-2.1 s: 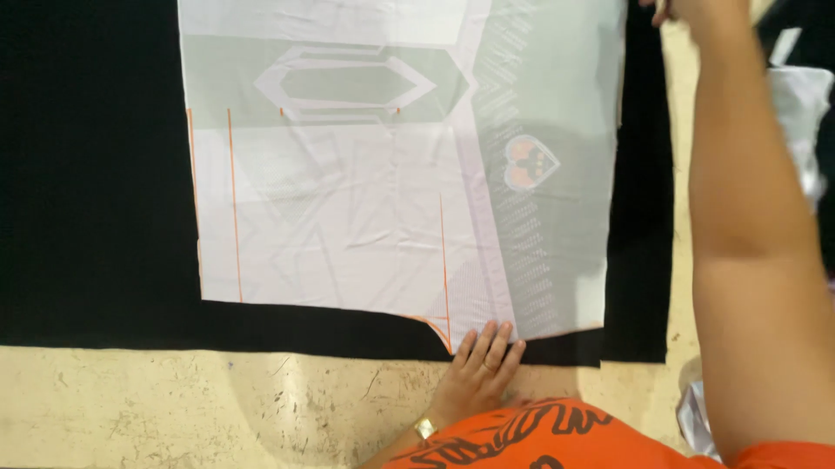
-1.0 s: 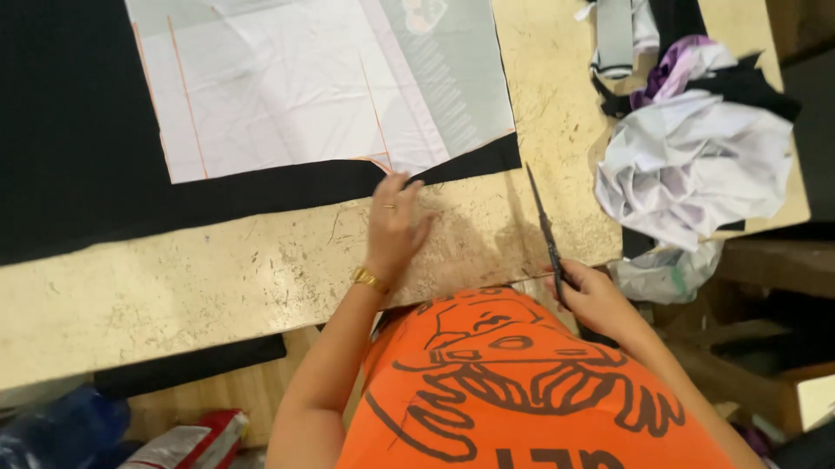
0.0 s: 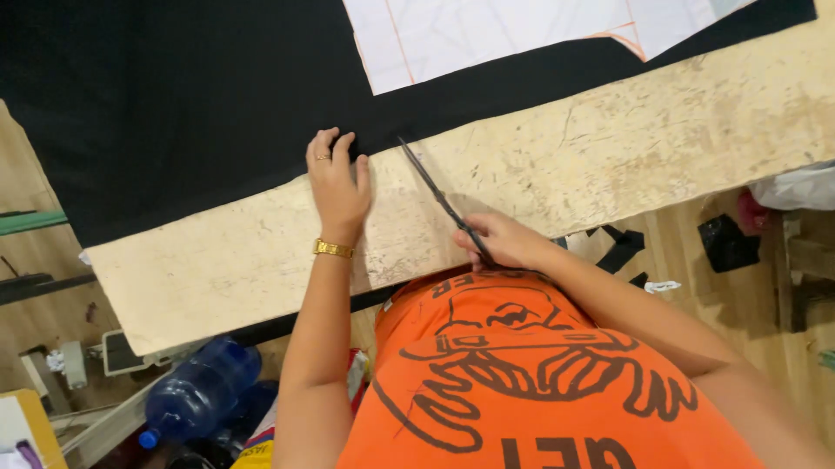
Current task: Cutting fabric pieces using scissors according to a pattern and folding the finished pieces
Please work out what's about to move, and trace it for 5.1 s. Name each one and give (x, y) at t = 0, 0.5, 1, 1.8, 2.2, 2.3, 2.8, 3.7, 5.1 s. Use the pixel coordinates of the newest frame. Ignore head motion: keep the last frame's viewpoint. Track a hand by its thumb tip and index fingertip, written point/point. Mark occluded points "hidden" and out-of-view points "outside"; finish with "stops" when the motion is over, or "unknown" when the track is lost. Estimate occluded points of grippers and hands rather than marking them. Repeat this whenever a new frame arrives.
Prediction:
black scissors: (446, 206) (402, 182) (399, 185) (371, 123) (367, 106) (362, 97) (350, 69) (330, 9) outside
left hand: (360, 154)/(350, 137) (361, 158)/(347, 137) (357, 160)/(344, 140) (356, 162)/(341, 141) (358, 162)/(341, 140) (357, 162)/(341, 140) (355, 161)/(339, 140) (353, 162)/(338, 139) (343, 154)/(333, 133)
right hand: (451, 239)/(463, 248) (397, 214)/(412, 230) (393, 212)/(409, 230) (361, 144)/(383, 174) (359, 125)/(381, 160) (354, 114)/(376, 151) (340, 80)/(366, 124) (315, 14)/(349, 68) outside

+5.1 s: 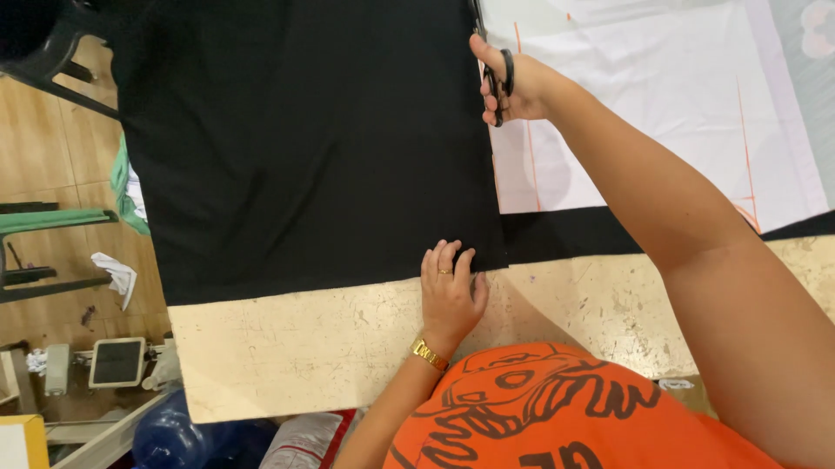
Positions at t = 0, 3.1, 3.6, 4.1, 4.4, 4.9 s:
black scissors: (483, 42) hidden hidden hidden (755, 162) (795, 342)
left hand: (478, 273)/(472, 252) (482, 263)/(473, 245) (481, 264)/(474, 247) (486, 259)/(478, 238) (501, 270)/(494, 246) (515, 282)/(508, 258)

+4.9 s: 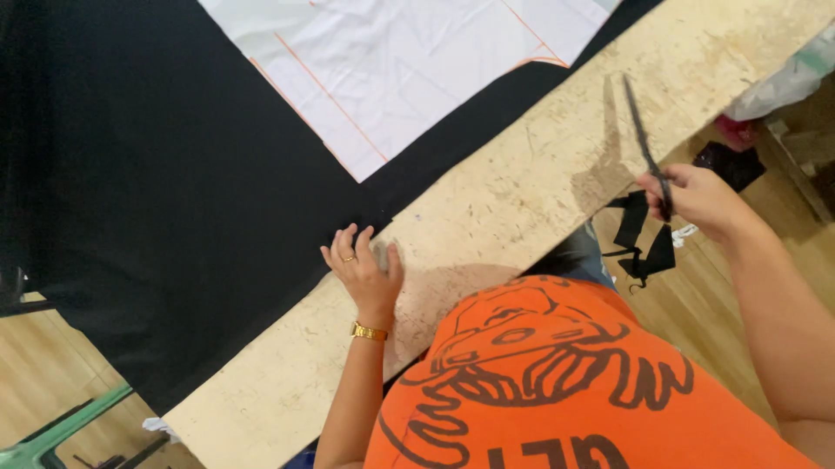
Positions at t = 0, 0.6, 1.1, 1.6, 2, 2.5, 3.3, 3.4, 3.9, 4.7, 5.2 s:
black scissors: (646, 150) (632, 112) (627, 89) (615, 71) (604, 56) (600, 30) (562, 23) (561, 24) (535, 37) (500, 61) (477, 78)
left hand: (388, 244)/(371, 230) (535, 144)/(504, 117) (582, 102)/(539, 87) (580, 101)/(538, 87) (580, 99)/(536, 86) stops
right hand: (642, 178)/(643, 189) (646, 127)/(648, 140) (652, 109)/(660, 110) (642, 89)/(657, 85) (640, 75)/(659, 68) (637, 42)/(662, 23) (598, 25)/outside (598, 24)/outside (570, 33)/(586, 3) (527, 64)/(546, 28) (500, 84)/(520, 49)

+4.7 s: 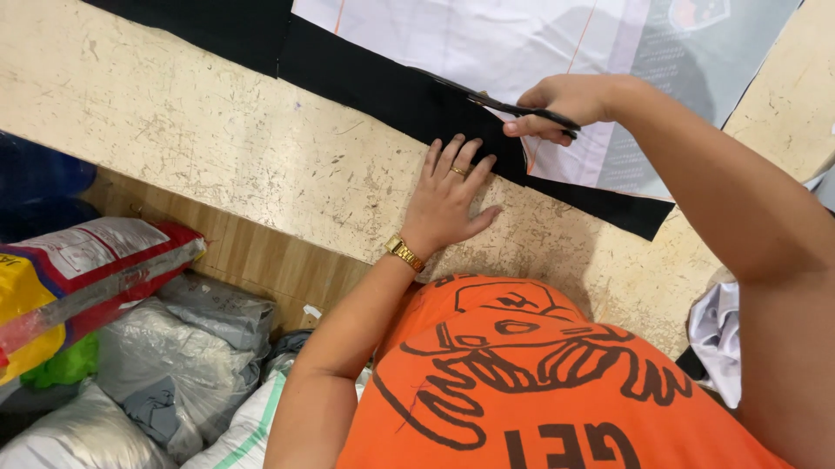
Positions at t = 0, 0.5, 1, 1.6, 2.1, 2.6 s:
black scissors: (496, 104) (463, 88) (419, 65) (378, 46) (355, 39) (391, 66)
left hand: (501, 206)/(494, 158) (500, 205)/(491, 158) (493, 208)/(486, 158) (490, 208)/(482, 158) (490, 208)/(482, 158) (483, 206)/(473, 164)
right hand: (503, 137)/(548, 135) (468, 117)/(513, 120) (430, 97)/(478, 95) (393, 82)/(438, 69) (366, 75)/(415, 62) (395, 103)/(446, 108)

